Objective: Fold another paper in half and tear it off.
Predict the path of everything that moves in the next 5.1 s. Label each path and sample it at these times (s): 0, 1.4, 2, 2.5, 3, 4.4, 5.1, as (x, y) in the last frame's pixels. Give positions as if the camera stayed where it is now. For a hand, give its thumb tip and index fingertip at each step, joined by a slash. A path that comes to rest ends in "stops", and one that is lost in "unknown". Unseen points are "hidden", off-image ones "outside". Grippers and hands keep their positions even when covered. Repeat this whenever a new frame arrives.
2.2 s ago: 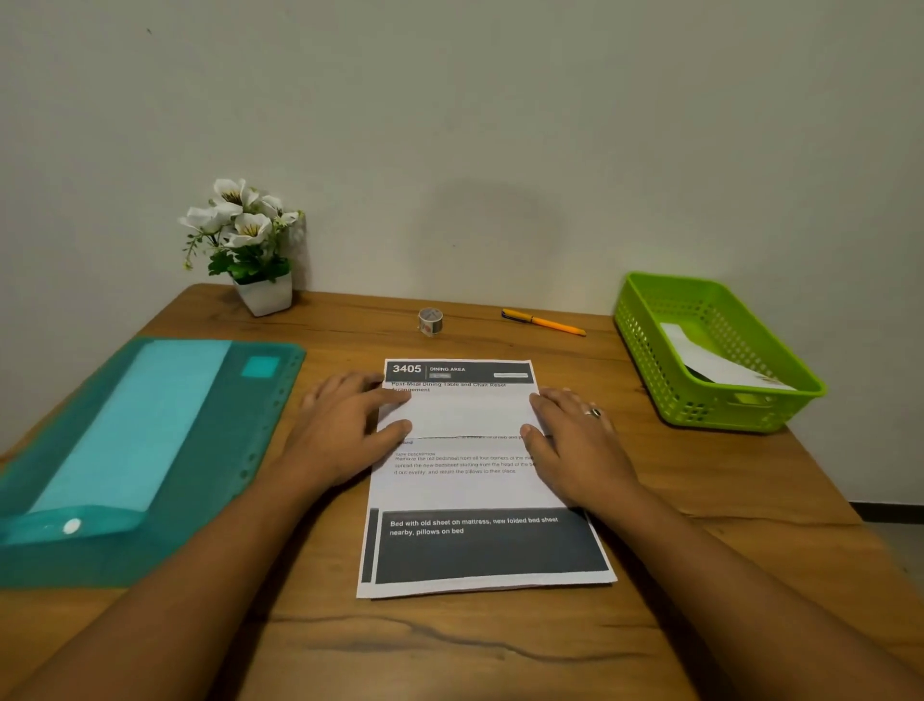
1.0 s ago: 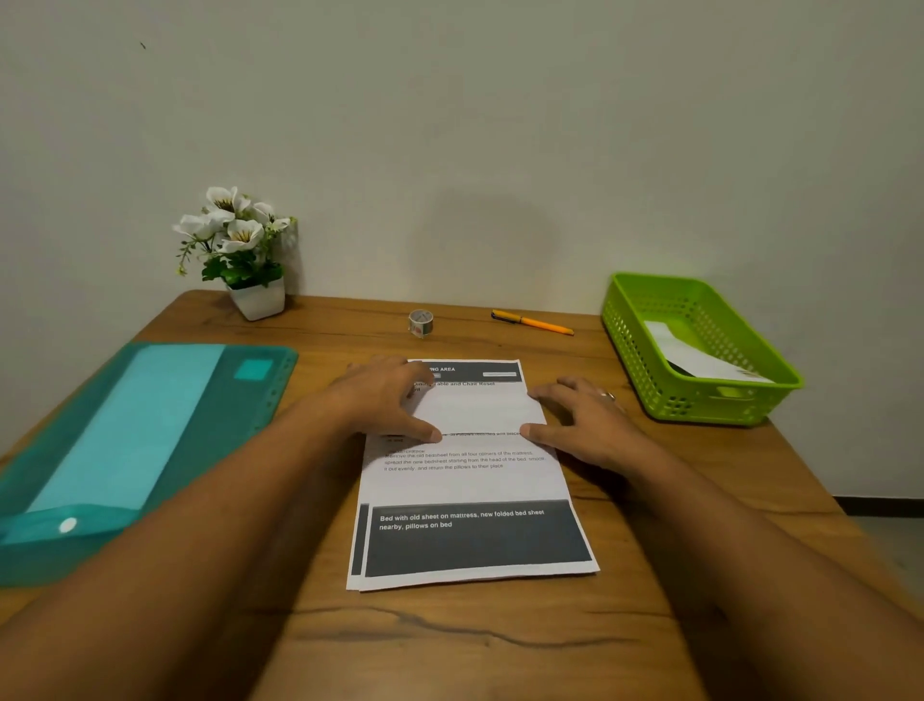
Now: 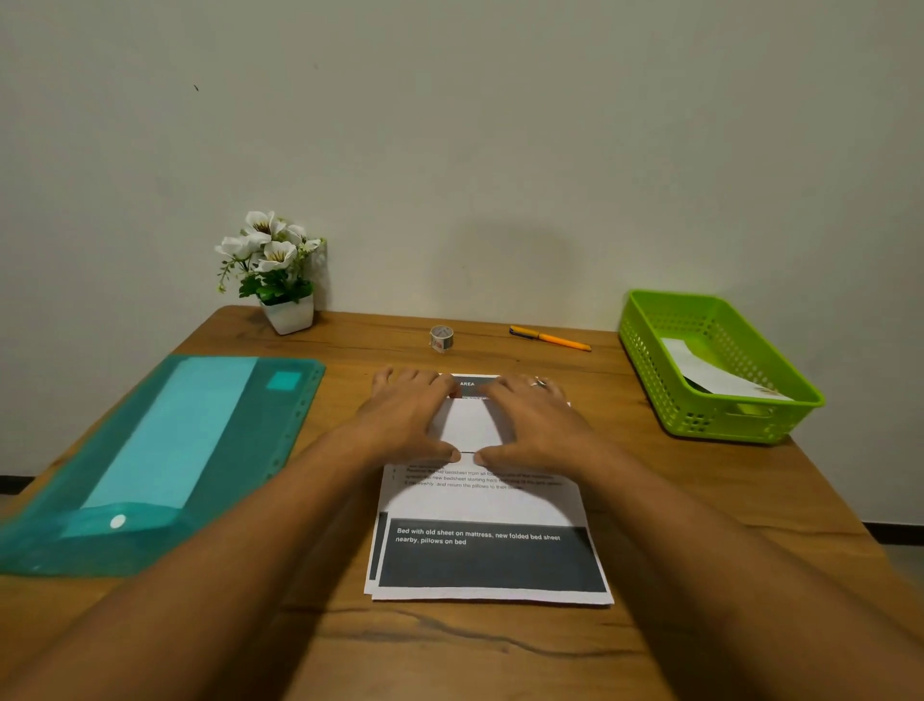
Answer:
folded printed paper: (485, 494) (482, 471) (487, 469) (491, 466) (492, 466) (501, 466) (502, 462)
left hand: (464, 451)/(460, 386) (474, 442)/(480, 415) (452, 439)/(441, 397) (483, 469)/(474, 399) (476, 478)/(470, 421) (483, 475)/(481, 406) (471, 464)/(474, 391)
right hand: (474, 453)/(478, 387) (489, 444)/(484, 426) (541, 443)/(544, 412) (551, 445)/(554, 412) (524, 458)/(548, 409) (516, 469)/(523, 410) (530, 468)/(528, 405)

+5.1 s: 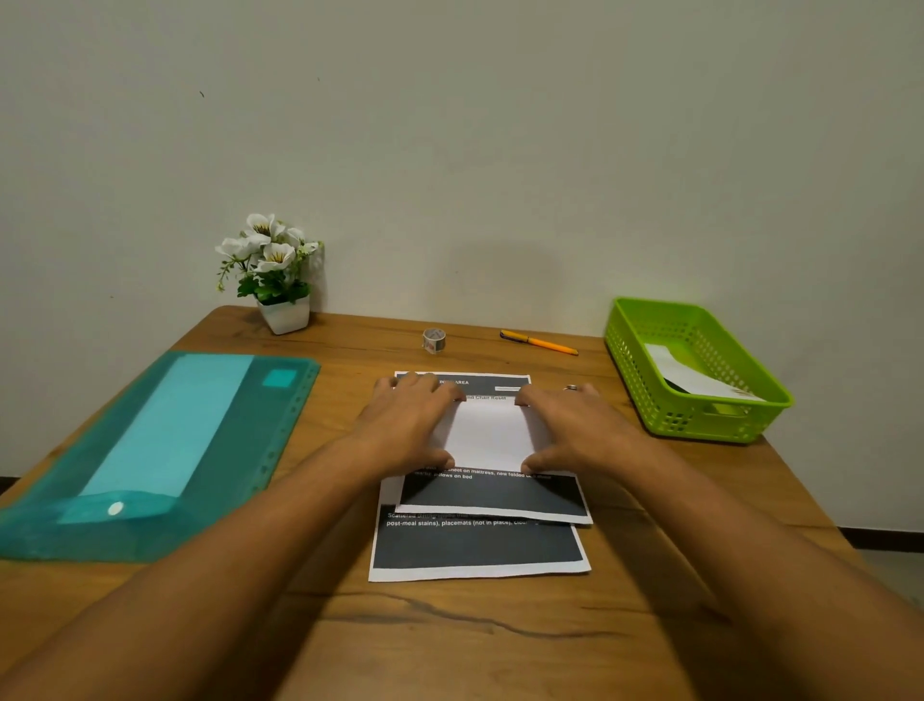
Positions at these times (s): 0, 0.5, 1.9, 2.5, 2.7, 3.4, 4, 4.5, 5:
folded printed paper: (491, 457) (492, 463) (474, 478) (481, 483) (482, 481) (484, 484) (470, 448) (445, 420) (462, 395)
left hand: (460, 458)/(465, 389) (449, 452)/(457, 427) (468, 490)/(466, 438) (456, 482)/(431, 438) (457, 487)/(433, 444) (457, 488)/(434, 452) (442, 403)/(440, 393) (433, 332)/(441, 331) (367, 339)/(371, 327)
right hand: (517, 462)/(516, 402) (524, 452)/(517, 418) (479, 489)/(485, 442) (518, 491)/(550, 439) (517, 490)/(551, 438) (518, 491)/(551, 438) (511, 448)/(523, 410) (463, 367)/(453, 388) (556, 370)/(555, 376)

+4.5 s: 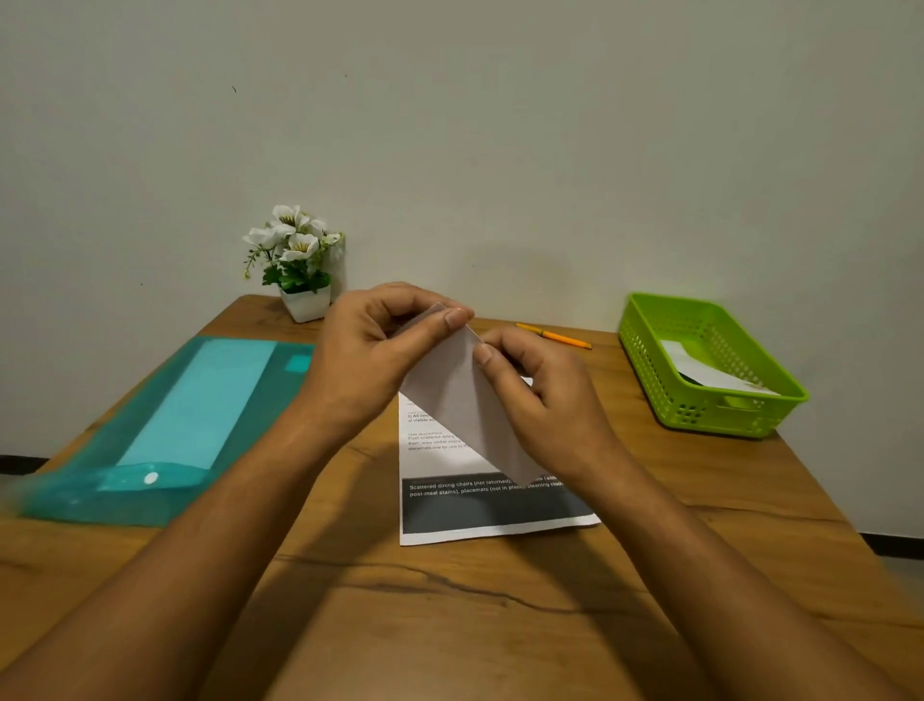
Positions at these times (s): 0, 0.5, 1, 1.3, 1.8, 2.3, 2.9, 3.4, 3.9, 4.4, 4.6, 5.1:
folded printed paper: (465, 397) (480, 377) (499, 354) (499, 381) (479, 374) (496, 400) (506, 437) (536, 430) (499, 437) (487, 436) (501, 436) (528, 429)
left hand: (456, 313)/(463, 313) (391, 321)/(395, 310) (472, 324)/(468, 323) (485, 320)/(473, 281) (456, 284)/(458, 285) (415, 350)/(419, 348) (467, 456)/(459, 416) (459, 445)/(453, 408) (452, 448)/(446, 407) stops
right hand: (483, 349)/(473, 369) (571, 355)/(571, 361) (537, 307)/(536, 291) (526, 317)/(510, 321) (527, 357)/(513, 368) (588, 379)/(581, 374) (582, 390)/(571, 382) (467, 441)/(461, 423) (562, 430)/(563, 411) (489, 450)/(503, 414) (555, 448)/(563, 415) (470, 446)/(469, 409)

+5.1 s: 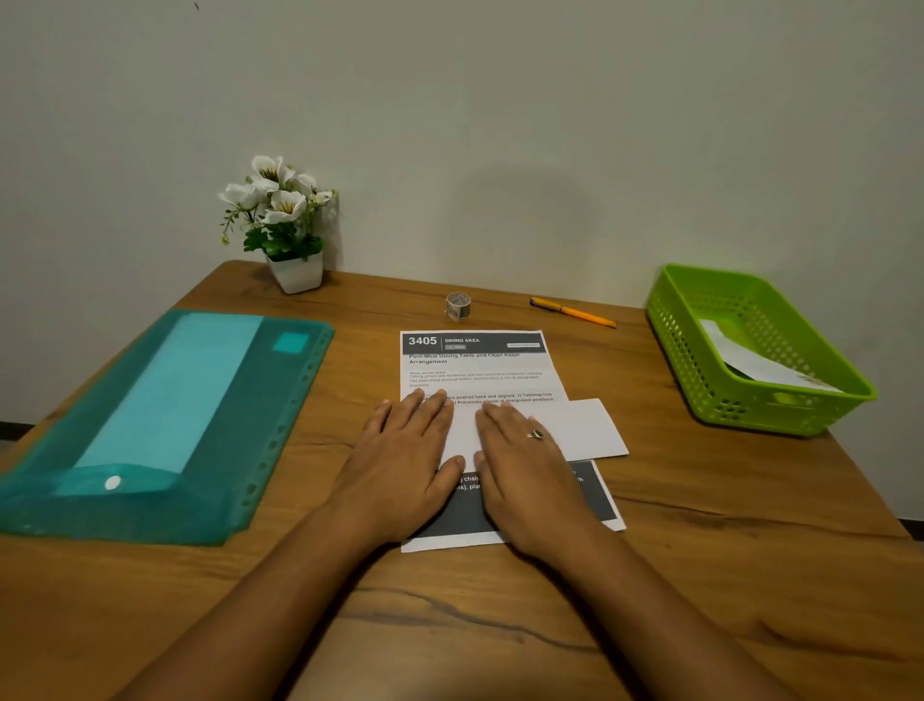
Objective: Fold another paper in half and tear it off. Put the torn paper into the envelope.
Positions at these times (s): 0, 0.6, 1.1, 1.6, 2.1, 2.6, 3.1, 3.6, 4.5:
folded printed paper: (549, 429) (501, 439) (496, 447) stops
long white envelope: hidden hidden hidden hidden hidden (131, 400) (134, 436) outside (377, 296)
teal plastic snap folder: (176, 412) (176, 412) (176, 412) (168, 430) (163, 429) (165, 425) (188, 431) (176, 506) (165, 411)
left hand: (460, 452)/(451, 395) (452, 446)/(443, 383) (147, 448)/(147, 432) (76, 527)/(106, 453) (68, 457)/(77, 469) (120, 499)/(92, 451) (108, 496)/(105, 468) (118, 493)/(107, 469) (331, 316)/(349, 297)
right hand: (481, 445)/(480, 401) (577, 429)/(577, 397) (251, 448)/(245, 421) (133, 539)/(178, 473) (133, 511)/(115, 481) (147, 473)/(146, 479) (129, 515)/(125, 506) outside/(14, 428) (463, 297)/(464, 270)

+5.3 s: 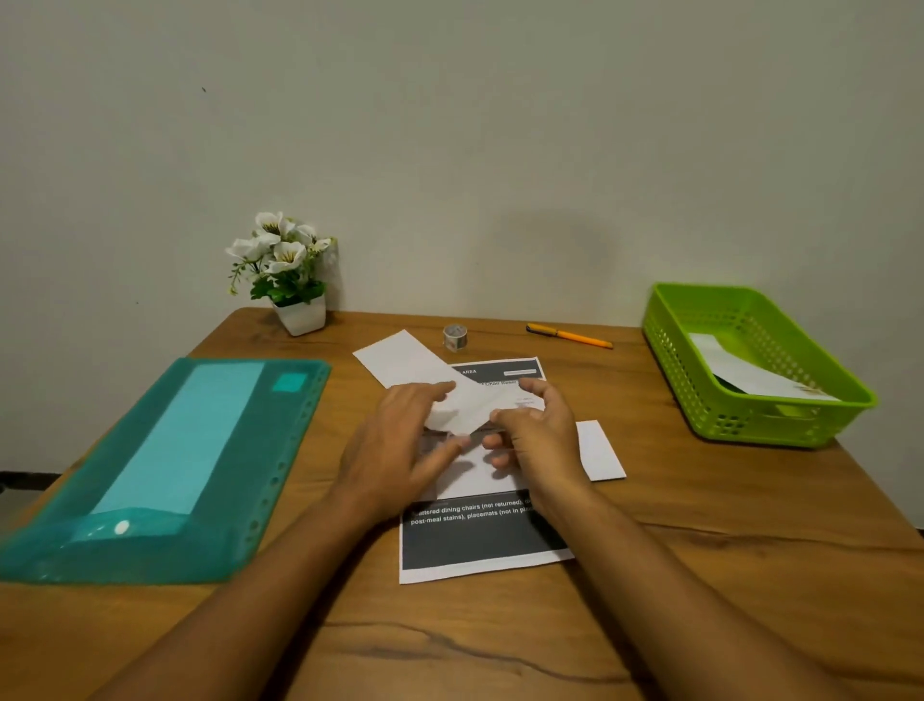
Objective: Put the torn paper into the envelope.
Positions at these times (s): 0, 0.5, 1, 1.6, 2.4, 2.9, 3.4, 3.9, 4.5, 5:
folded printed paper: (484, 465) (494, 460) (497, 460) (555, 475) (509, 493) (489, 483) (474, 466) (465, 457) (463, 436) hidden
long white envelope: (426, 376) (415, 377) (392, 375) (394, 375) (393, 378) (392, 378) (398, 377) (406, 377) stops
left hand: (464, 432)/(452, 384) (460, 423)/(458, 430) (450, 420)/(449, 410) (449, 415)/(448, 418) (449, 413)/(447, 417) (448, 414)/(448, 414) (451, 414)/(450, 414) (456, 418)/(455, 416) (460, 413)/(460, 412) (454, 416)/(456, 421)
right hand: (495, 414)/(515, 381) (505, 465)/(514, 401) (507, 485)/(506, 412) (572, 435)/(562, 419) (536, 450)/(531, 432) (505, 447)/(506, 430) (479, 430)/(491, 412) (496, 445)/(502, 427) (493, 446)/(504, 417) (471, 425)/(468, 426)

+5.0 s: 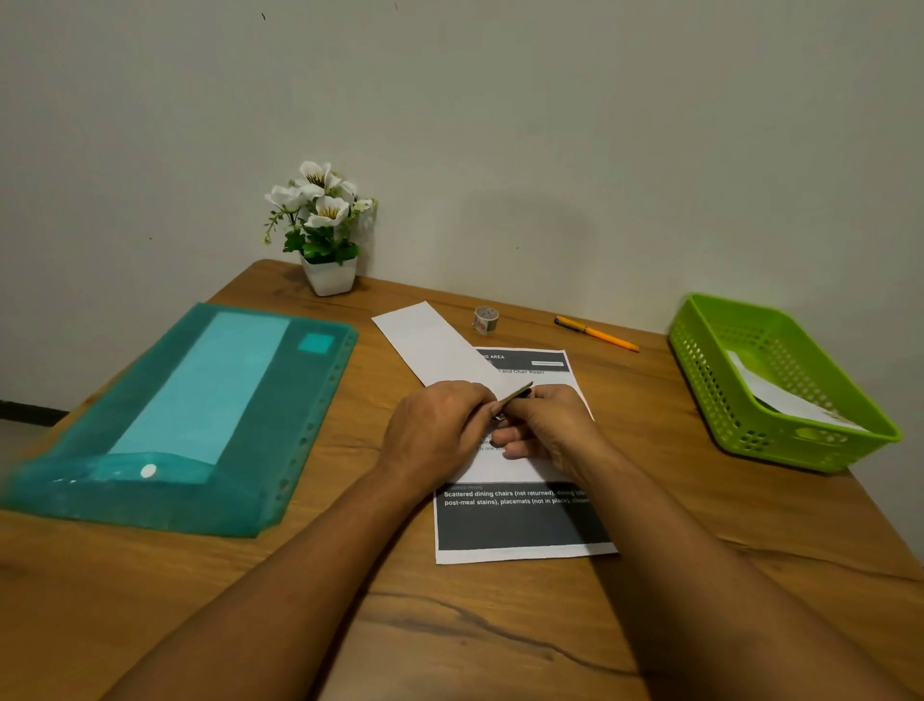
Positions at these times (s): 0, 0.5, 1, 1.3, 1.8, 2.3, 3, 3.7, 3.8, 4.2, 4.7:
long white envelope: (445, 356) (477, 326) (540, 259) (588, 177) (535, 339) (535, 354) (582, 373) (567, 478) (565, 482) (542, 469) (607, 449)
printed sheet headed 3405: (513, 465) (513, 465) (513, 465) (513, 465) (513, 465) (513, 465) (513, 465) (476, 421) (470, 417) (485, 403) (485, 403)
left hand: (493, 400)/(491, 405) (473, 347)/(472, 321) (505, 173)/(518, 170) (529, 76)/(544, 61) (511, 201)/(495, 176) (537, 227)/(547, 218) (511, 234)/(523, 233) (452, 416)/(462, 383) (454, 413)/(465, 377) (468, 435)/(475, 419) (457, 455)/(467, 413)
right hand: (504, 411)/(500, 411) (546, 307)/(536, 322) (656, 115)/(631, 131) (674, 119)/(663, 110) (603, 243)/(619, 212) (576, 228)/(570, 227) (591, 282)/(585, 274) (533, 407)/(520, 402) (526, 409)/(511, 400) (519, 411)/(498, 391) (511, 420)/(486, 412)

